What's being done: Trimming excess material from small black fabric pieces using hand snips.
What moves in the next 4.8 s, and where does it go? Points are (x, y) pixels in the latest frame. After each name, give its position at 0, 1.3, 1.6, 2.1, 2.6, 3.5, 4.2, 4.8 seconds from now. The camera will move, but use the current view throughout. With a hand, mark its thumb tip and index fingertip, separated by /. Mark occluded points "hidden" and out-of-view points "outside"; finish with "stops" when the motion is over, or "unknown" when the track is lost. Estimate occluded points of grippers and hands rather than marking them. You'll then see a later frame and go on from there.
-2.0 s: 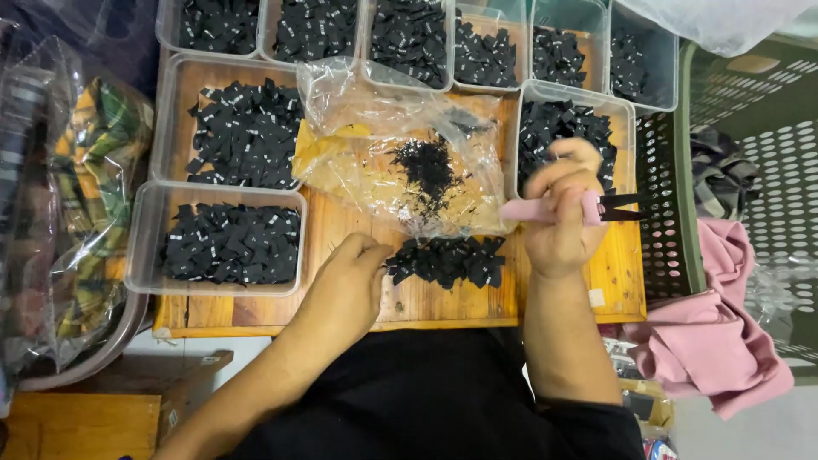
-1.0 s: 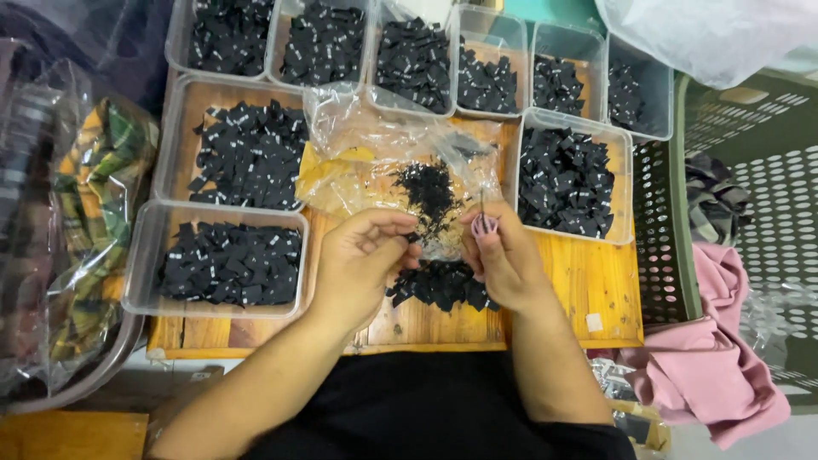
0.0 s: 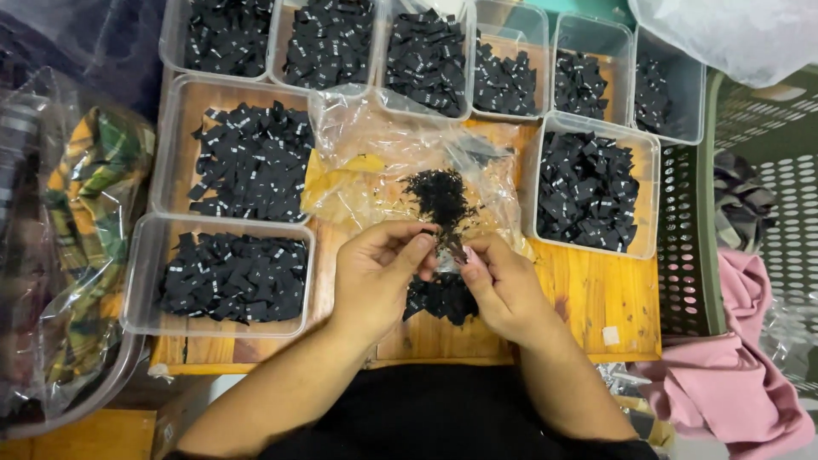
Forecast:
left hand: (429, 239)/(428, 226) (432, 246)/(434, 240) (435, 246)/(436, 241) (435, 247)/(436, 242) (434, 243)/(435, 238) (430, 243)/(433, 240) (432, 246)/(432, 245) (434, 250)/(435, 247)
right hand: (467, 260)/(463, 246) (470, 269)/(464, 267) (472, 266)/(462, 271) (473, 267)/(464, 272) (469, 263)/(463, 269) (467, 265)/(461, 274) (467, 265)/(472, 280) (468, 268)/(467, 275)

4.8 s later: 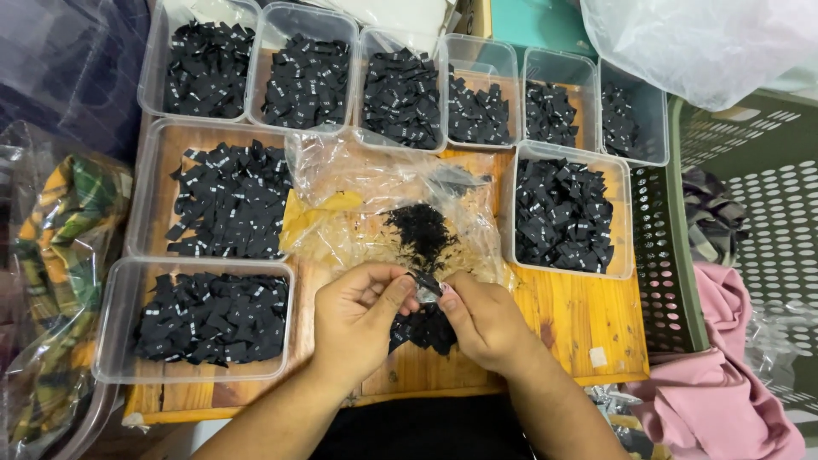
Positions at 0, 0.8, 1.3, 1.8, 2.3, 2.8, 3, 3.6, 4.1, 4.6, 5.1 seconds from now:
pink-handled thread snips: (440, 289) (439, 288) (439, 289) (439, 289) (439, 291) (447, 286) (464, 279) (470, 297) (475, 312) (445, 304) (442, 303)
right hand: (445, 297)/(446, 304) (449, 289)/(441, 305) (446, 296)/(443, 307) (448, 295)/(442, 304) (448, 296)/(442, 308) (458, 292)/(447, 304) (481, 295)/(471, 310) (660, 431)/(643, 435) (483, 307)/(471, 329) (449, 314)/(443, 321) (448, 315)/(439, 310)

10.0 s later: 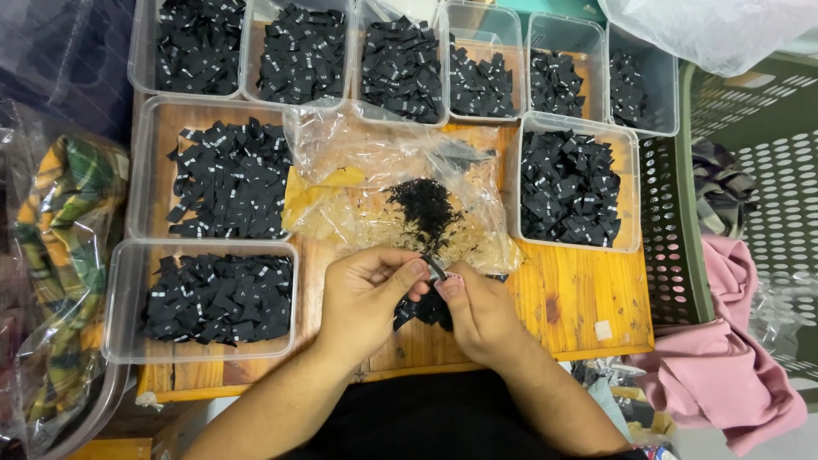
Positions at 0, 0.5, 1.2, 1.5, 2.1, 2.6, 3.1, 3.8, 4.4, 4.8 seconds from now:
pink-handled thread snips: (445, 276) (445, 277) (443, 276) (443, 278) (467, 270) (470, 273) (469, 279) stops
left hand: (420, 262)/(421, 255) (420, 264)/(420, 257) (419, 263)/(420, 257) (418, 263)/(420, 258) (420, 260)/(427, 251) (413, 262)/(423, 251) (342, 291)/(363, 261) (311, 290)/(313, 259) (388, 336)/(387, 312) (383, 323)/(381, 321)
right hand: (453, 276)/(440, 291) (456, 281)/(441, 292) (454, 280)/(440, 291) (452, 283)/(440, 294) (490, 265)/(471, 301) (491, 265)/(474, 300) (479, 280)/(476, 310) (479, 280)/(473, 311) (484, 272)/(468, 308) (483, 274)/(468, 307)

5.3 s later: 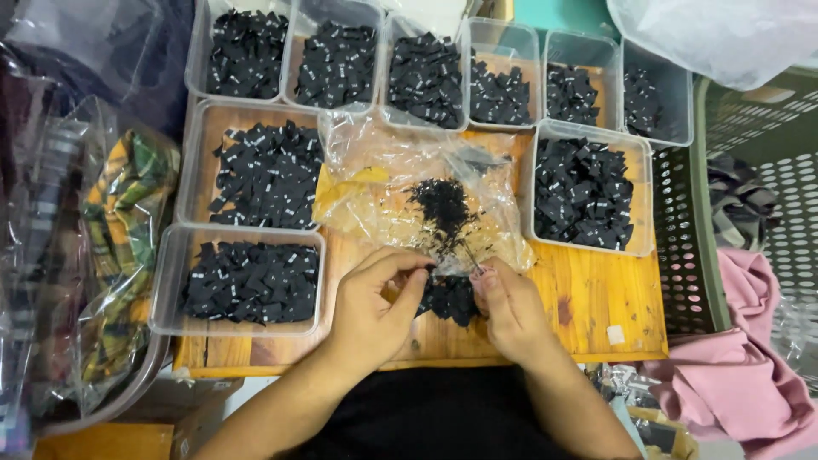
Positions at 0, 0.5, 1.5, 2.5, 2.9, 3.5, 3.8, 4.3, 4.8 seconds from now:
pink-handled thread snips: (477, 270) (472, 275) (463, 276) stops
small black fabric label: (429, 267) (447, 255) stops
left hand: (423, 272)/(434, 264) (441, 257)/(450, 251) (438, 258)/(446, 262) stops
right hand: (496, 270)/(476, 296) (478, 278)/(462, 286) (467, 280)/(457, 284) stops

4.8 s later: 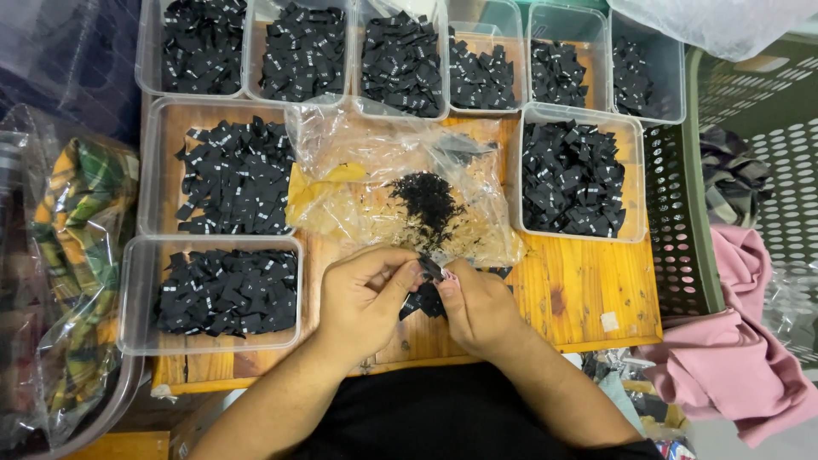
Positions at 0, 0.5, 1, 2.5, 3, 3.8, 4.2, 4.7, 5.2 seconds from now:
pink-handled thread snips: (442, 275) (443, 276) (442, 275) (447, 275) (443, 273) (449, 267) (453, 269) stops
left hand: (416, 262)/(424, 263) (415, 265)/(422, 261) (413, 264)/(420, 260) (417, 265)/(422, 257) (416, 262)/(421, 259) (415, 261)/(420, 252) (414, 262)/(417, 237) (411, 259)/(411, 242) (410, 258)/(405, 245)
right hand: (447, 281)/(444, 289) (451, 279)/(443, 285) (446, 280)/(438, 285) (449, 281)/(444, 285) (448, 280)/(442, 284) (461, 271)/(445, 284) (468, 270)/(452, 288) stops

